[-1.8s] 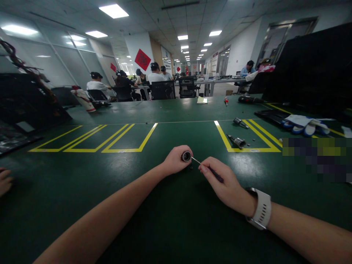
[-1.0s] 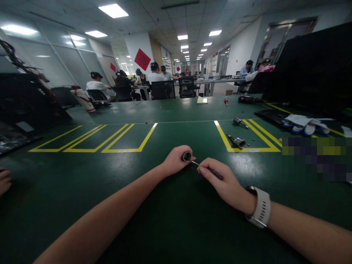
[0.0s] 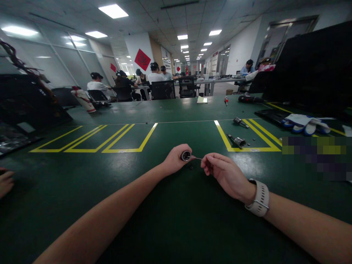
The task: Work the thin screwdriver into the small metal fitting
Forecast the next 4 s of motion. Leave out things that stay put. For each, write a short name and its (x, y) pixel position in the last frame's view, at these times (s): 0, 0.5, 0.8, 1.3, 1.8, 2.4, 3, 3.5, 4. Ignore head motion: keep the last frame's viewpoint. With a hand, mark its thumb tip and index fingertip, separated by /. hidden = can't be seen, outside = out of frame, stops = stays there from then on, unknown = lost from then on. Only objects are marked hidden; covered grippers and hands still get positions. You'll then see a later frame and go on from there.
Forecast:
small cylindrical metal fitting: (186, 155) (186, 157) (186, 156) (186, 154) (186, 155) (187, 158) (186, 156) (176, 145) (179, 154)
thin screwdriver with purple handle: (208, 161) (207, 160) (208, 160) (209, 161) (209, 165) (210, 165) (212, 158) (190, 188) (218, 245)
left hand: (195, 158)/(189, 158) (193, 158)/(189, 159) (194, 158)/(189, 158) (191, 156)/(188, 157) (194, 158)/(189, 158) (193, 161)/(191, 160) (193, 160)/(190, 159) (183, 145)/(179, 149) (188, 154)/(183, 155)
right hand: (208, 157)/(205, 162) (207, 157)/(204, 162) (209, 156)/(205, 161) (211, 156)/(209, 162) (206, 161)/(205, 168) (206, 162)/(205, 170) (206, 159)/(205, 159) (189, 204)/(182, 188) (232, 263)/(206, 256)

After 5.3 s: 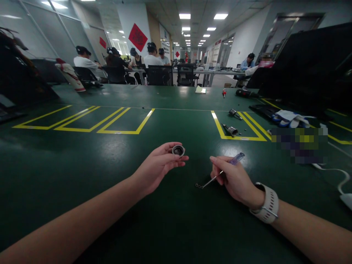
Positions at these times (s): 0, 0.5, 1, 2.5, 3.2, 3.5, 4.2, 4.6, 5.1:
small cylindrical metal fitting: (178, 151) (181, 154) (182, 155) (186, 170) (186, 169) (183, 169) (188, 168) (184, 168) (186, 166)
thin screwdriver with purple handle: (223, 171) (223, 174) (231, 182) (212, 198) (223, 173) (222, 174) (216, 191) (225, 175) (223, 177)
left hand: (180, 156)/(182, 146) (182, 157)/(185, 146) (185, 162)/(186, 148) (189, 169)/(194, 162) (189, 170)/(193, 162) (189, 170)/(190, 162) (190, 174)/(195, 161) (189, 168)/(191, 158) (190, 169)/(191, 157)
right hand: (209, 157)/(217, 175) (209, 159)/(214, 177) (217, 167)/(216, 184) (198, 193)/(195, 196) (209, 162)/(212, 178) (208, 163)/(209, 178) (202, 185)/(199, 188) (211, 164)/(215, 182) (208, 166)/(213, 185)

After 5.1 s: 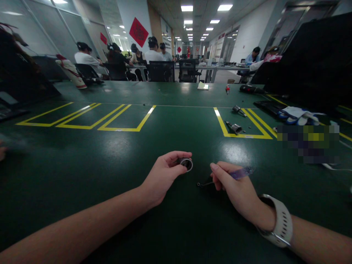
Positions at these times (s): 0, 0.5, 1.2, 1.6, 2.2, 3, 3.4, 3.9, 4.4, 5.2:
small cylindrical metal fitting: (186, 164) (186, 164) (189, 170) (189, 169) (190, 171) (188, 161) (186, 159) (191, 168) (190, 173) (188, 173)
thin screwdriver with purple handle: (227, 177) (230, 194) (218, 200) (215, 203) (215, 206) (223, 178) (220, 195) (221, 202) (217, 204) (216, 210)
tiny dark ring: (198, 184) (198, 184) (198, 184) (198, 184) (198, 184) (197, 183) (196, 175) hidden hidden hidden
tiny dark ring: (201, 186) (197, 171) hidden hidden hidden hidden hidden hidden hidden hidden
left hand: (190, 168)/(192, 155) (190, 168)/(190, 154) (192, 171)/(195, 162) (193, 171)/(196, 162) (193, 171)/(196, 163) (191, 166)/(189, 154) (189, 164)/(188, 151) (193, 172)/(196, 160) (190, 173)/(195, 166) (187, 172)/(193, 165)
right hand: (210, 165)/(215, 185) (218, 182)/(214, 193) (204, 191)/(200, 195) (202, 192)/(200, 200) (202, 194)/(200, 202) (208, 166)/(211, 186) (207, 185)/(208, 199) (206, 190)/(203, 197) (201, 193)/(199, 199) (199, 198)/(198, 204)

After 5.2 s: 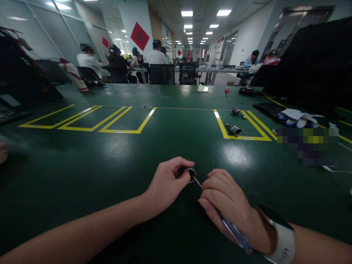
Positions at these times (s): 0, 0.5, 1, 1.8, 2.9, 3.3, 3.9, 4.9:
small cylindrical metal fitting: (190, 175) (191, 173) (191, 174) (181, 152) (181, 137) (182, 141) stops
thin screwdriver with purple handle: (218, 210) (214, 211) (212, 209) (224, 175) (199, 144) (201, 145) (199, 145) (200, 141)
left hand: (189, 174)/(195, 167) (191, 173)/(195, 166) (192, 174)/(195, 166) (184, 160)/(185, 144) (184, 138)/(183, 138) (184, 142)/(184, 142) stops
right hand: (202, 199)/(200, 205) (200, 197)/(199, 204) (200, 194)/(200, 203) (206, 167)/(210, 173) (194, 145)/(187, 143) (197, 143)/(189, 147) (194, 144)/(187, 144) (202, 137)/(195, 140)

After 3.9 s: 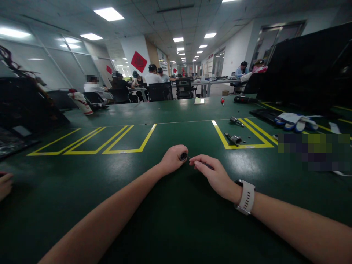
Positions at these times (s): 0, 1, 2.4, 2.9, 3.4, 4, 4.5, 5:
right hand: (196, 162)/(189, 163) (203, 154)/(196, 157) (198, 159)/(191, 162) (201, 155)/(194, 158) (201, 153)/(195, 156) (205, 154)/(200, 159) (203, 158)/(198, 164) (207, 157)/(203, 163)

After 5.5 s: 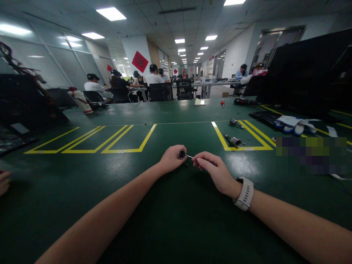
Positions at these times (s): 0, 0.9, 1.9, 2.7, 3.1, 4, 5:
right hand: (198, 159)/(194, 163) (196, 161)/(191, 168) (193, 166)/(187, 167) (194, 164)/(189, 167) (203, 153)/(198, 156) (204, 154)/(200, 158) (196, 159)/(191, 164)

